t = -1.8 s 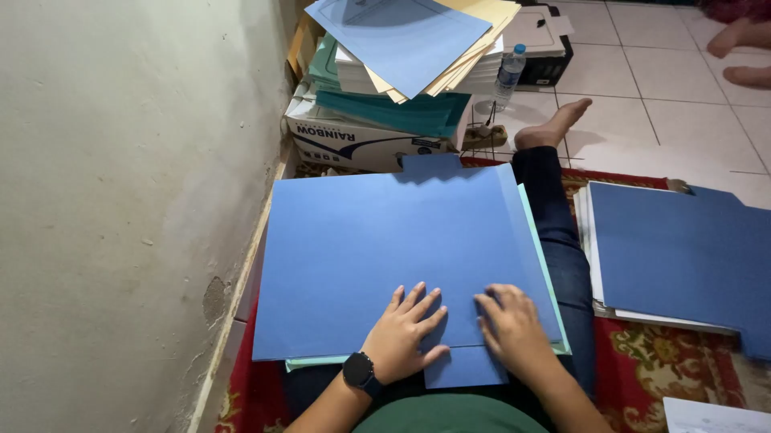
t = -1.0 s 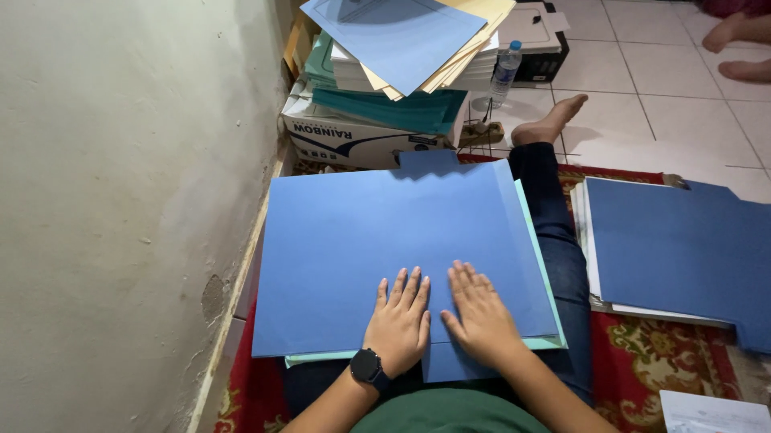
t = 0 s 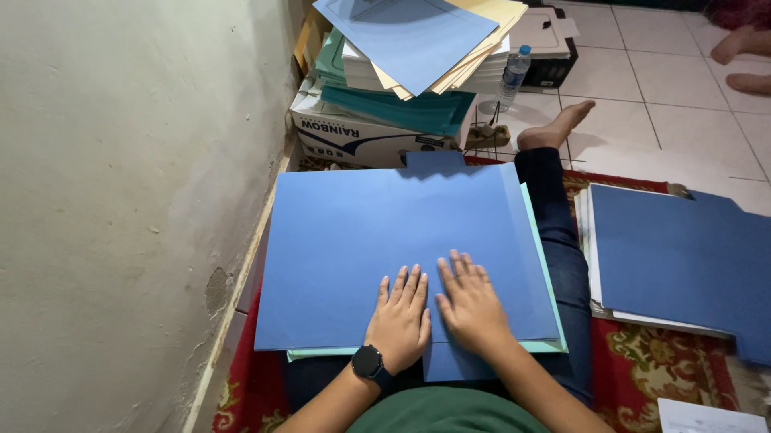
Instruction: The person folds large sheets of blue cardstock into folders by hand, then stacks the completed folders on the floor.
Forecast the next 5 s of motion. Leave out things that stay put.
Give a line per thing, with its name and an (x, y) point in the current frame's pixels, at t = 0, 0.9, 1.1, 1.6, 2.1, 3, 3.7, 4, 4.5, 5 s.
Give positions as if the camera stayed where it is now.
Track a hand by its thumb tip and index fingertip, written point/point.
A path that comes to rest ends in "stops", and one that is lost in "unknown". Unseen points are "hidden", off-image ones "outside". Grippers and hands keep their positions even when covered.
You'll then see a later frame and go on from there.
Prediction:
blue cardstock folder sheet: (407, 254) (407, 253) (407, 253) (406, 253) (408, 252) (400, 241) (364, 243) (362, 244) (356, 242) (356, 243)
left hand: (428, 312)/(427, 275) (425, 314)/(428, 276) (424, 313)/(429, 278) (425, 312)/(430, 277) (451, 335)/(451, 293) (451, 316)/(460, 313) (426, 329)/(446, 307) (437, 327)/(459, 304) (434, 325)/(453, 298) (438, 334)/(464, 315)
right hand: (437, 295)/(440, 261) (434, 291)/(443, 256) (447, 291)/(455, 254) (439, 295)/(443, 258) (459, 284)/(480, 246) (486, 319)/(467, 301) (496, 315)/(519, 263) (494, 295)/(517, 259) (463, 315)/(457, 276) (461, 296)/(461, 260)

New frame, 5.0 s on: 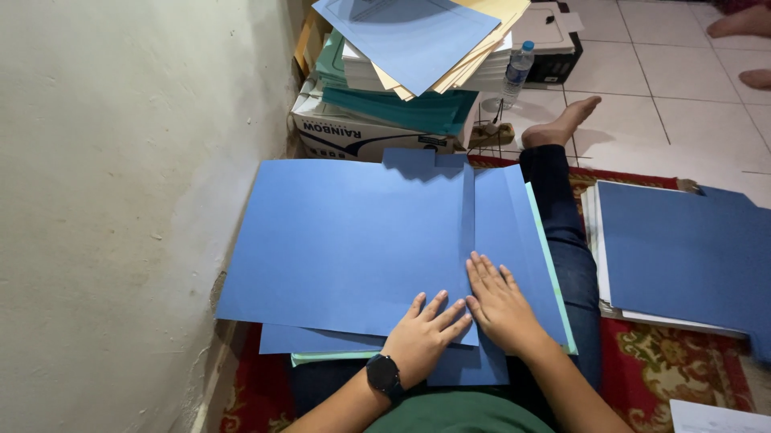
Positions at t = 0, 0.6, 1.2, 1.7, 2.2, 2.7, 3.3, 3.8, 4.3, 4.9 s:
left hand: (445, 336)/(470, 317) (442, 333)/(467, 310) (446, 335)/(465, 306) (436, 333)/(462, 311) (441, 335)/(463, 307) (443, 338)/(463, 304) (446, 344)/(461, 302) (447, 344)/(461, 302) (447, 344)/(461, 301) (436, 337)/(462, 317)
right hand: (467, 297)/(467, 261) (473, 287)/(470, 253) (469, 297)/(468, 262) (467, 276)/(467, 244) (462, 261)/(467, 229) (461, 244)/(467, 213) (462, 252)/(466, 221) (462, 252)/(467, 222) (465, 212)/(468, 184) (471, 287)/(472, 256)

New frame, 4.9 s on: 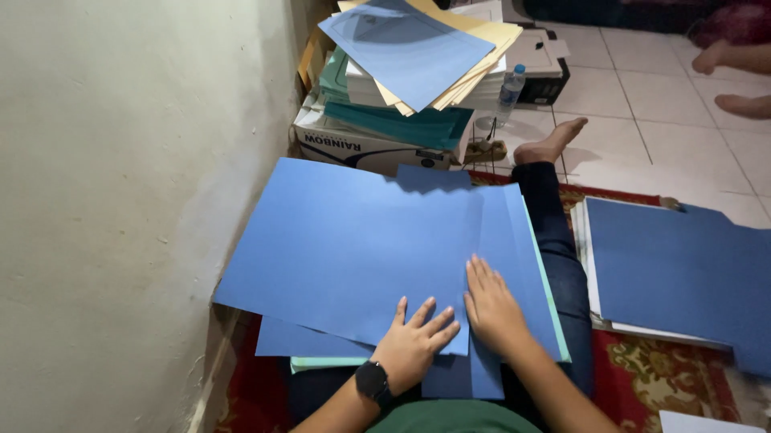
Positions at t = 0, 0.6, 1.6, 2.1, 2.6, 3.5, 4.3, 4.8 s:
blue cardstock folder sheet: (364, 249) (365, 251) (369, 254) (365, 253) (363, 254) (366, 254) (378, 247) (431, 300)
left hand: (434, 344)/(459, 324) (436, 343)/(460, 323) (424, 360)/(458, 328) (432, 362)/(457, 323) (435, 365)/(457, 322) (421, 351)/(456, 325) (415, 335)/(442, 320) (348, 313)/(350, 296)
right hand: (467, 295)/(468, 265) (477, 249)/(474, 223) (477, 241)/(479, 215) (472, 253)/(475, 226) (457, 275)/(468, 246) (464, 228)/(478, 205) (498, 259)/(509, 235) (551, 258)/(549, 242)

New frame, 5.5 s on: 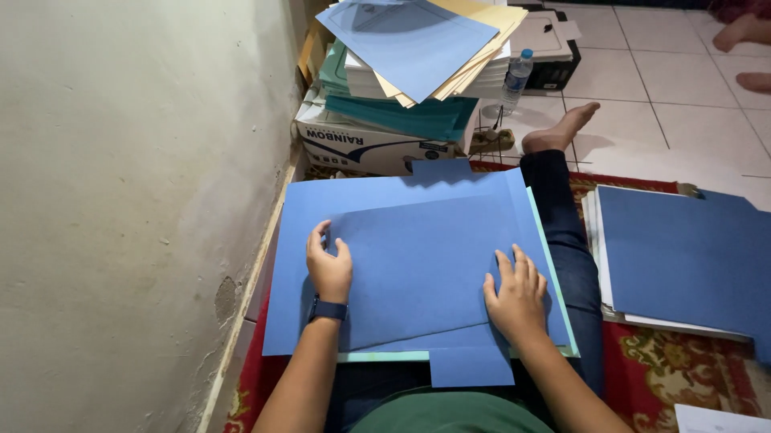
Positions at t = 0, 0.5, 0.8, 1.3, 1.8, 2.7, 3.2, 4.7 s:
left hand: (336, 242)/(328, 222) (414, 248)/(396, 223) (414, 248)/(399, 221) (413, 247)/(399, 221) (413, 248)/(398, 221) (412, 248)/(398, 222) (408, 248)/(393, 221) (399, 243)/(380, 217)
right hand: (489, 277)/(497, 256) (478, 281)/(490, 255) (439, 287)/(447, 252) (431, 283)/(438, 249) (431, 283)/(437, 249) (433, 272)/(439, 241) (418, 230)/(421, 205) (470, 231)/(492, 204)

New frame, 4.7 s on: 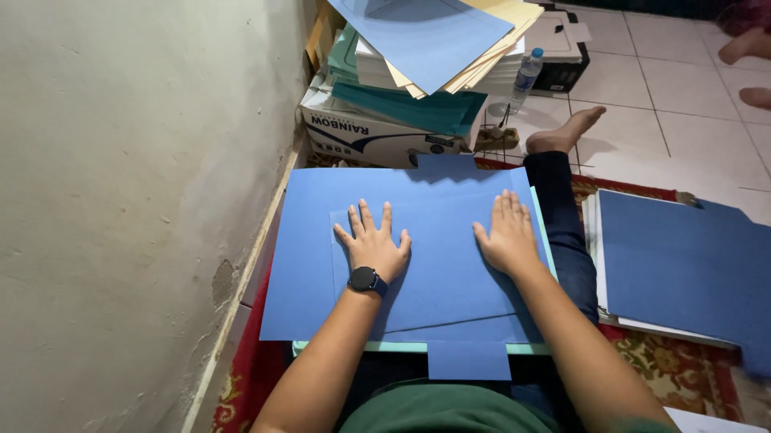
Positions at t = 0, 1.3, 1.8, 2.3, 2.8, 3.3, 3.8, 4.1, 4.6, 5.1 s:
left hand: (404, 234)/(386, 208) (406, 231)/(390, 205) (406, 231)/(392, 205) (388, 226)/(367, 203) (390, 226)/(366, 204) (388, 238)/(358, 215) (381, 245)/(342, 224) (390, 226)/(353, 205) (389, 230)/(362, 207) (436, 308)/(422, 267)
right hand: (475, 226)/(498, 200) (444, 224)/(462, 198) (438, 222)/(455, 197) (479, 224)/(499, 201) (477, 225)/(499, 201) (448, 221)/(462, 194) (475, 241)/(493, 215) (459, 233)/(479, 208) (472, 227)/(484, 200) (483, 247)/(501, 217)

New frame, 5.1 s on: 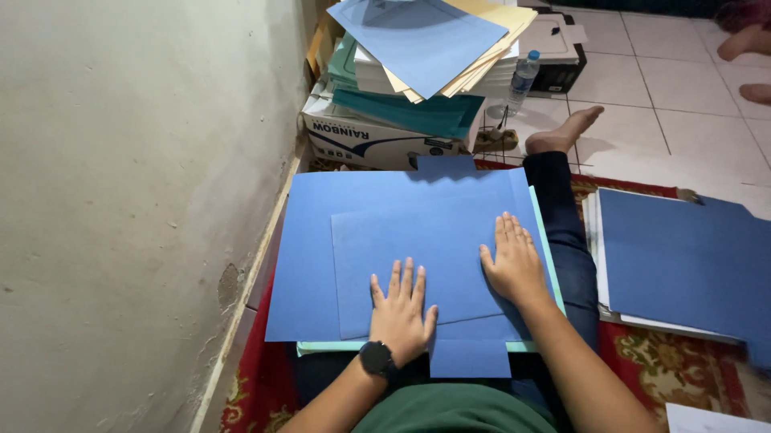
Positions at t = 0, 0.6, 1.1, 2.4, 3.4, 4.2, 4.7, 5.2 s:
left hand: (437, 307)/(423, 267) (393, 244)/(365, 222) (386, 236)/(363, 214) (380, 234)/(359, 212) (381, 233)/(357, 212) (387, 243)/(354, 221) (407, 243)/(392, 215) (393, 237)/(354, 216)
right hand: (483, 247)/(500, 217) (446, 252)/(467, 225) (456, 219)/(473, 196) (458, 223)/(473, 200) (471, 219)/(488, 199) (478, 239)/(494, 215) (410, 251)/(415, 219) (475, 252)/(497, 227)

